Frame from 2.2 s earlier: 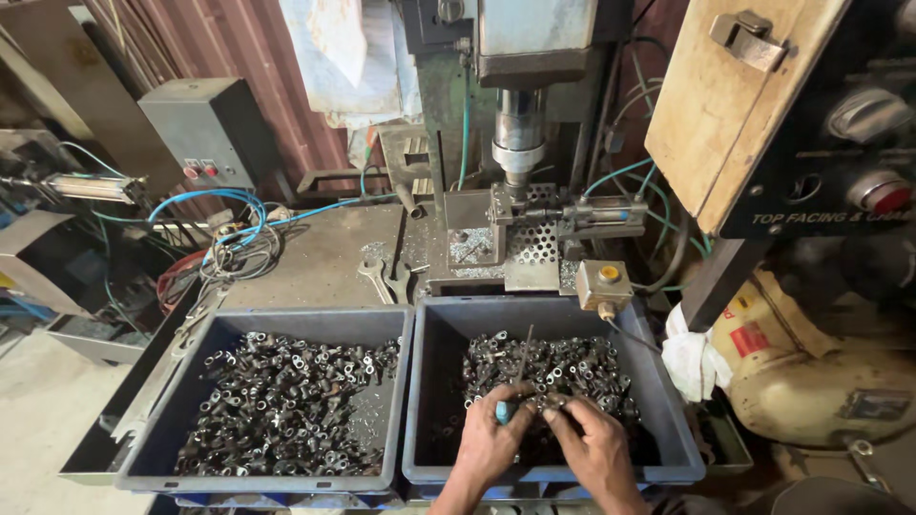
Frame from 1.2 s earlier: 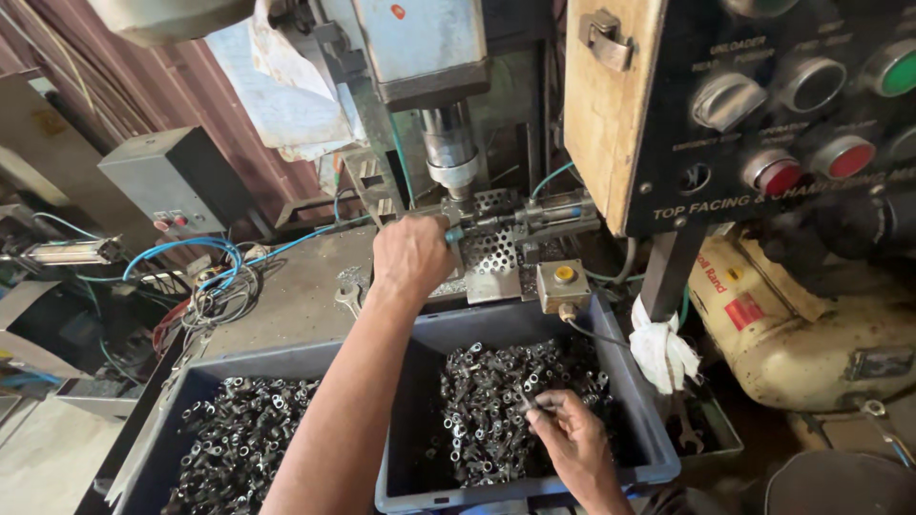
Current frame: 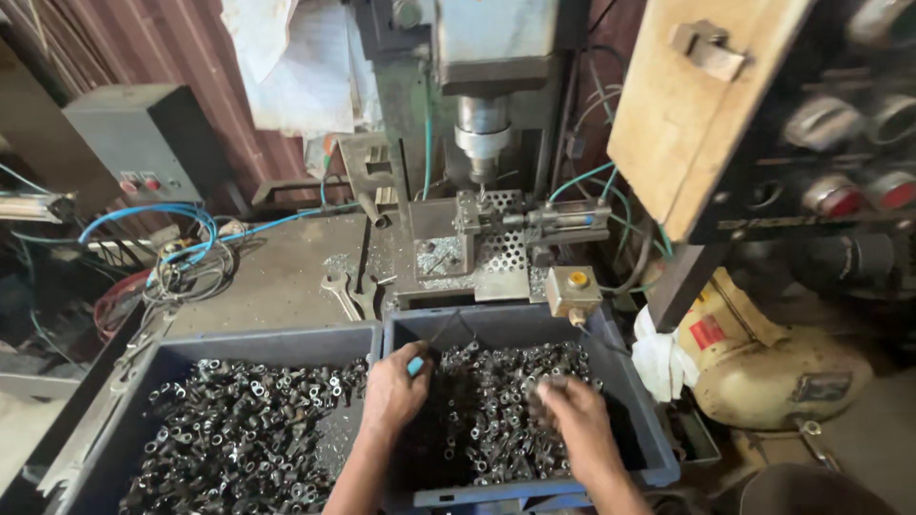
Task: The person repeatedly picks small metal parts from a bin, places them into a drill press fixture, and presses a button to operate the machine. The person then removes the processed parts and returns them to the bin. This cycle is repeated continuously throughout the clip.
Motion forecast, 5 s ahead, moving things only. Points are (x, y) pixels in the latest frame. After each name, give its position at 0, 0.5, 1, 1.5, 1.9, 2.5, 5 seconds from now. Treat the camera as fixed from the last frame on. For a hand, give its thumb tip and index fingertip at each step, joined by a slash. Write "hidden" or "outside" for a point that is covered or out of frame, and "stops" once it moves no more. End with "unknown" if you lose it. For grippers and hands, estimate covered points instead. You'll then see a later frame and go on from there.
blue-handled screwdriver: (425, 352) (426, 351) (427, 351) (428, 351) (425, 348) (480, 418) hidden
small dark metal eye part: (540, 393) (496, 246) (490, 227) (482, 222) stops
left hand: (426, 363)/(424, 345) (424, 362)/(425, 341) (424, 362)/(426, 341) (425, 362)/(425, 338) (422, 361)/(422, 338) (502, 417)/(499, 399) (457, 460)/(445, 437)
right hand: (543, 390)/(536, 387) (511, 242)/(516, 240) (504, 222)/(505, 222) (568, 291)/(577, 272) (573, 356)/(590, 325) (500, 471)/(515, 419) unknown

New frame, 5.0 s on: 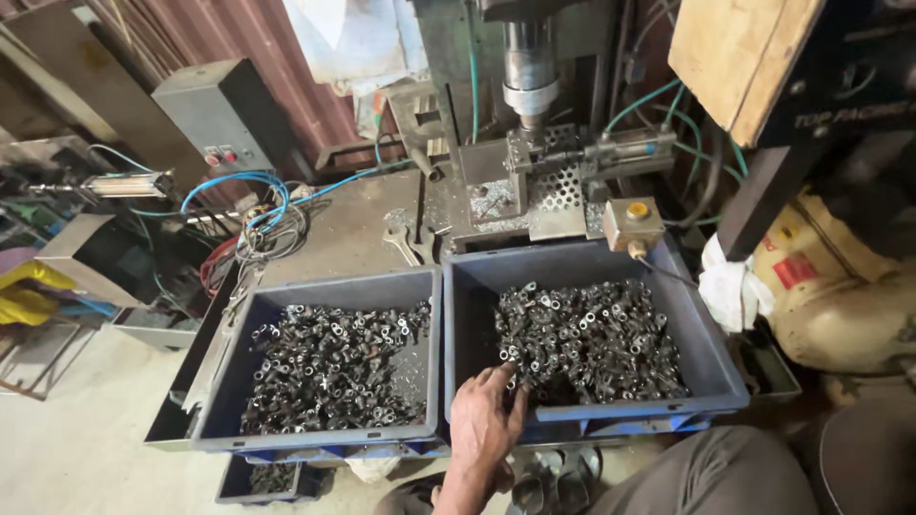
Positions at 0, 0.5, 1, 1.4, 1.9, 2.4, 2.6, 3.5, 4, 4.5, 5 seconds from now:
blue-handled screwdriver: hidden hidden hidden (778, 426) (475, 382) (315, 371) (323, 373) (339, 375) (397, 300) (525, 158) (515, 178)
small dark metal eye part: hidden hidden hidden hidden hidden hidden hidden (398, 342) (622, 338) (601, 347) (596, 350)
left hand: (523, 387)/(511, 367) (524, 391)/(513, 370) (526, 391)/(514, 366) (529, 395)/(517, 366) (493, 451)/(458, 391) (324, 384)/(303, 367) (333, 390)/(310, 372) (348, 393)/(329, 382) (410, 308)/(402, 305) (510, 170)/(506, 162) (525, 196)/(515, 189)

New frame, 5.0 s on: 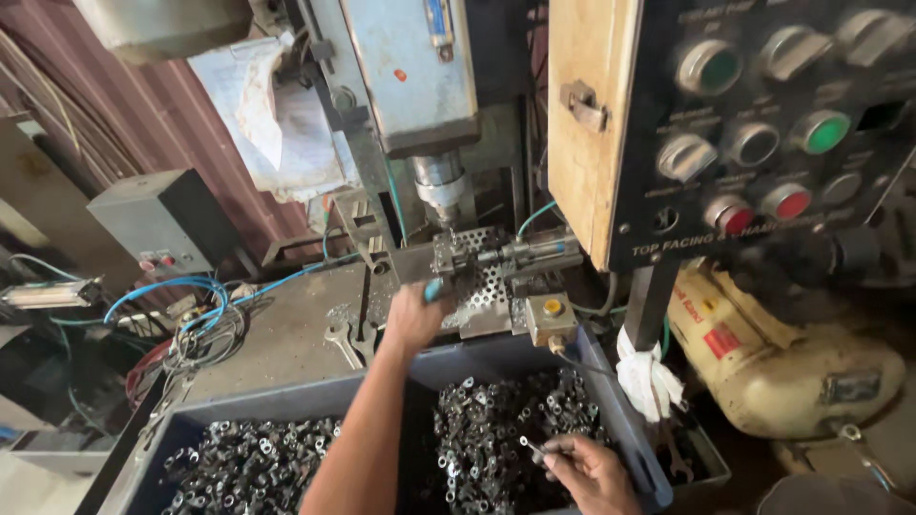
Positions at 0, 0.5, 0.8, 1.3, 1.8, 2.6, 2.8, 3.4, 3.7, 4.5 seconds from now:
blue-handled screwdriver: (441, 283) (424, 410) (425, 407) (427, 403) (426, 399) (427, 397) (427, 395) (426, 396) (425, 394) (382, 395)
small dark metal eye part: (534, 449) (514, 380) (486, 295) (477, 266) (475, 272) (481, 282) (479, 285) (479, 260) (463, 253) (463, 253)
left hand: (451, 301)/(442, 293) (428, 416)/(425, 398) (427, 414)/(424, 396) (427, 412)/(427, 396) (426, 410)/(423, 393) (427, 407)/(425, 394) (426, 405)/(424, 392) (426, 408)/(425, 393) (425, 404)/(424, 390) (397, 393)/(390, 378)
right hand: (550, 461)/(545, 450) (534, 391)/(527, 378) (494, 289)/(497, 287) (490, 263)/(492, 260) (476, 272)/(480, 264) (484, 288)/(490, 275) (479, 290)/(484, 280) (491, 255)/(493, 255) (504, 285)/(508, 271) (542, 453)/(551, 408)

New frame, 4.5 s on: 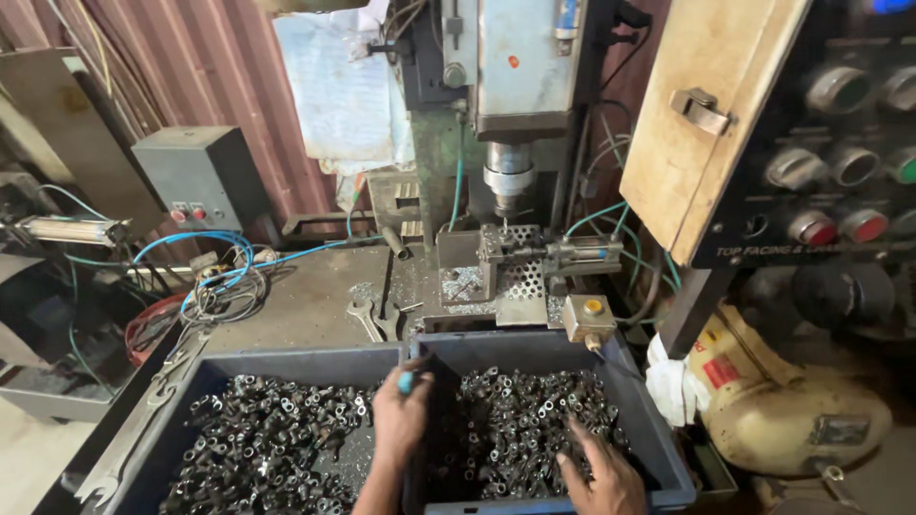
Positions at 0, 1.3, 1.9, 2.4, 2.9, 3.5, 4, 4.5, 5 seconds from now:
blue-handled screwdriver: (409, 378) hidden hidden hidden hidden (278, 427) (536, 420) (547, 397) (496, 271)
left hand: (425, 377)/(418, 362) (293, 451)/(292, 456) (293, 456)/(293, 462) (296, 456)/(292, 459) (294, 453)/(284, 454) (297, 439)/(293, 434) (549, 443)/(544, 431) (560, 408)/(557, 381) (479, 274)/(480, 270)
right hand: (561, 454)/(575, 412) (544, 420)/(549, 395) (541, 419)/(545, 389) (539, 417)/(543, 387) (545, 418)/(551, 394) (555, 450)/(560, 421) (557, 462)/(555, 437) (562, 461)/(555, 442) (558, 460)/(554, 457)

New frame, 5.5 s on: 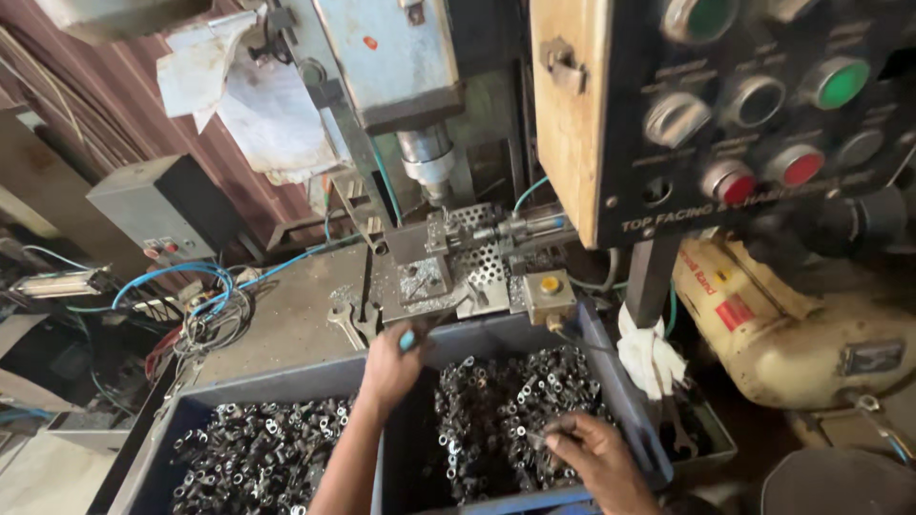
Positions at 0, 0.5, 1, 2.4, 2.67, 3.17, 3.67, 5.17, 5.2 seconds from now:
blue-handled screwdriver: (424, 330) (426, 387) (427, 388) (332, 417) (306, 412) (306, 421) (303, 425) (428, 432) (429, 437)
small dark metal eye part: (550, 431) (504, 346) (485, 249) (474, 235) (474, 235) (474, 235) (474, 235) hidden hidden
left hand: (430, 340)/(424, 332) (426, 396)/(425, 377) (430, 394)/(428, 378) (327, 425)/(330, 410) (309, 435)/(314, 439) (309, 440)/(313, 445) (321, 440)/(316, 435) (445, 482)/(427, 427) (442, 481)/(426, 426)
right hand: (552, 443)/(548, 436) (521, 350)/(517, 346) (492, 245)/(494, 244) (584, 408)/(599, 365) (596, 417)/(600, 384) (597, 425)/(599, 396) (584, 409)/(586, 381) unknown

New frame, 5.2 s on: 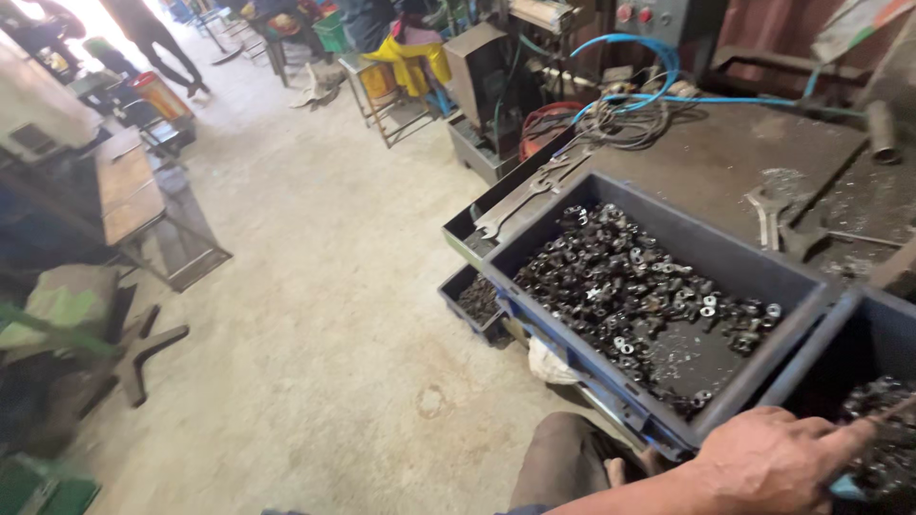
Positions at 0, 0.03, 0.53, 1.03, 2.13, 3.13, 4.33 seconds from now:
blue-handled screwdriver: (859, 436) (855, 442) (850, 468) (833, 421) outside (885, 402) (804, 331)
left hand: (828, 496)/(863, 431) (825, 492)/(864, 430) (828, 482)/(864, 435) (823, 447)/(863, 401) outside (861, 406)/(897, 387) (810, 346)/(825, 319)

